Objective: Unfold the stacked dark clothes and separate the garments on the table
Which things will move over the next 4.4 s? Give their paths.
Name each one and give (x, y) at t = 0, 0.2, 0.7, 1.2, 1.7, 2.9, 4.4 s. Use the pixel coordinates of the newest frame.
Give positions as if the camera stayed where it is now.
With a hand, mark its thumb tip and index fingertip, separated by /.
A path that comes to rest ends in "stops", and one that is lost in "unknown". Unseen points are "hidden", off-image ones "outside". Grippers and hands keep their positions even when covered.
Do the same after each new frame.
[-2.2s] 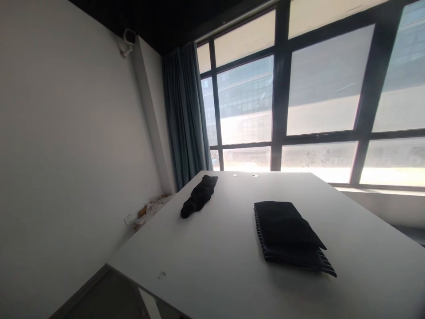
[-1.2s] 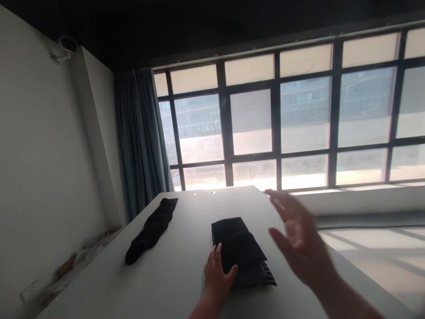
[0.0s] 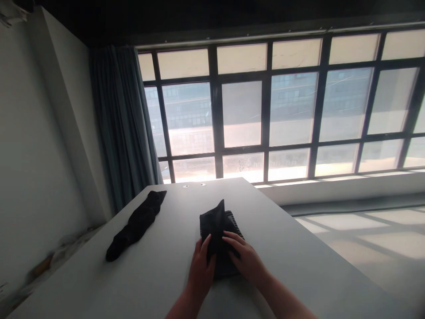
black garment: (215, 230) (214, 232) (211, 241) (205, 245) (204, 245) (189, 254) (182, 259)
left hand: (210, 254)/(209, 236) (212, 260)/(210, 235) (191, 247)/(193, 234) (194, 257)/(192, 245) unknown
right hand: (230, 251)/(221, 238) (229, 251)/(219, 246) (221, 267)/(214, 239) (232, 243)/(229, 243) (268, 229)/(268, 228) (228, 252)/(225, 255) (218, 276)/(232, 277)

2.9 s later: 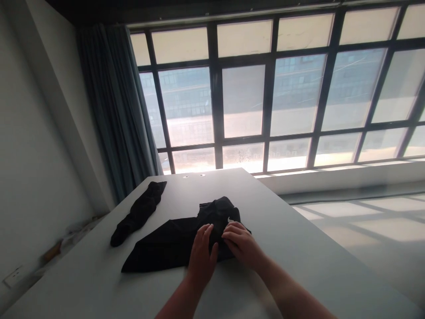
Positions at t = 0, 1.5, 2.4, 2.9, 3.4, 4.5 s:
black garment: (189, 239) (182, 244) stops
left hand: (214, 244)/(216, 229) (208, 244)/(208, 233) (207, 242)/(208, 231) (207, 242)/(208, 241) (212, 241)/(218, 236) unknown
right hand: (226, 238)/(223, 240) (217, 259)/(230, 260) (224, 245)/(219, 233) (225, 252)/(220, 247) (234, 254)/(224, 245) (234, 231)/(237, 234)

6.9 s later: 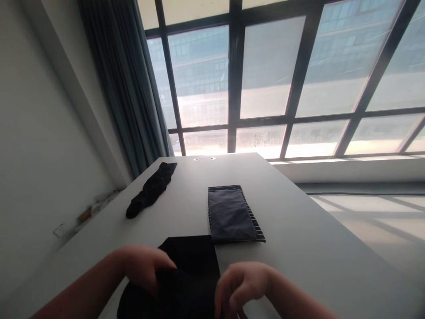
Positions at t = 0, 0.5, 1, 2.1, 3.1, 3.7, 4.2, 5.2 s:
black garment: (183, 279) (150, 138) (146, 192) (143, 197) stops
slate gray garment with white trim: (231, 214) (231, 214) (231, 214) (216, 214) (203, 216) (205, 216) (195, 218) (209, 220)
left hand: (158, 302)/(173, 298) (127, 112)/(124, 121) (150, 209)/(143, 202) unknown
right hand: (235, 312)/outside (228, 297)/(209, 294) (217, 280)/(209, 277) (227, 238)/(219, 221) (228, 239)/(223, 226) (223, 236)/(224, 233) (222, 241)/(221, 234) (238, 226)/(240, 229)

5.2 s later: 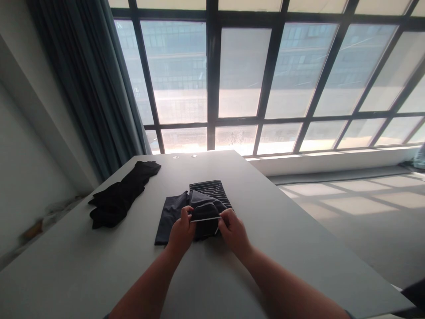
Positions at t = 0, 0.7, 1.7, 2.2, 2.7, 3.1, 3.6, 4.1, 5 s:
left hand: (194, 218)/(193, 212) (197, 212)/(195, 202) (198, 216)/(195, 208) (198, 220)/(195, 210) unknown
right hand: (221, 219)/(222, 221) (220, 215)/(218, 213) (210, 235)/(203, 216) (220, 225)/(217, 227) (209, 239)/(208, 228) (215, 218)/(216, 225) (213, 222)/(212, 218) (221, 211)/(222, 214) (221, 210)/(221, 213)

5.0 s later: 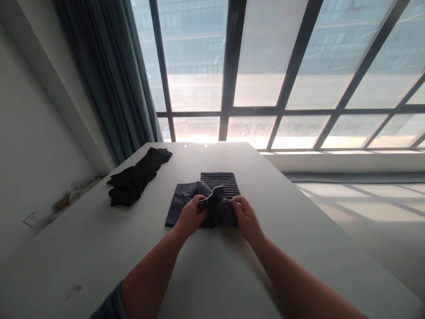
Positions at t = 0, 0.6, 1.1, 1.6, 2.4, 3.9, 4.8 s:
slate gray garment with white trim: (201, 203) (200, 216) (173, 215) (147, 153) (135, 170) stops
black shirt with white stripes: (224, 186) (224, 186) (224, 186) (224, 186) (224, 195) (237, 244) (238, 265)
left hand: (207, 211)/(209, 200) (212, 233)/(217, 222) (179, 177)/(179, 174) (124, 169)/(123, 167) (185, 211)/(184, 203) (178, 198)/(173, 195) (159, 228)/(160, 227)
right hand: (232, 201)/(231, 204) (229, 220)/(229, 221) (234, 284)/(216, 291) (226, 280)/(205, 283) (228, 226)/(218, 212) (262, 165)/(258, 162) (230, 253)/(221, 236)

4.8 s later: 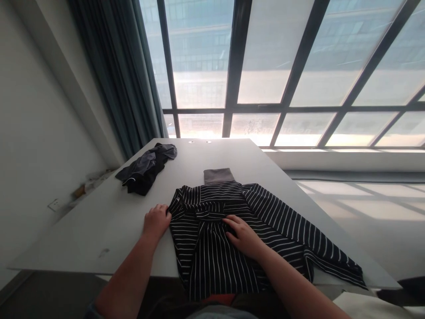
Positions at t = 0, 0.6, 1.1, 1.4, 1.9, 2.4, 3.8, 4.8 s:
left hand: (167, 212)/(168, 211) (187, 215)/(191, 212) (170, 206)/(169, 204) (170, 204)/(167, 201) (170, 233)/(168, 239) (175, 229)/(171, 237) (172, 228)/(180, 230) (190, 244)/(191, 227)
right hand: (228, 233)/(221, 220) (197, 213)/(192, 210) (207, 208)/(207, 210) (210, 206)/(210, 209) (218, 196)/(217, 197) (208, 229)/(205, 237) (193, 240)/(192, 238) (195, 227)/(196, 225)

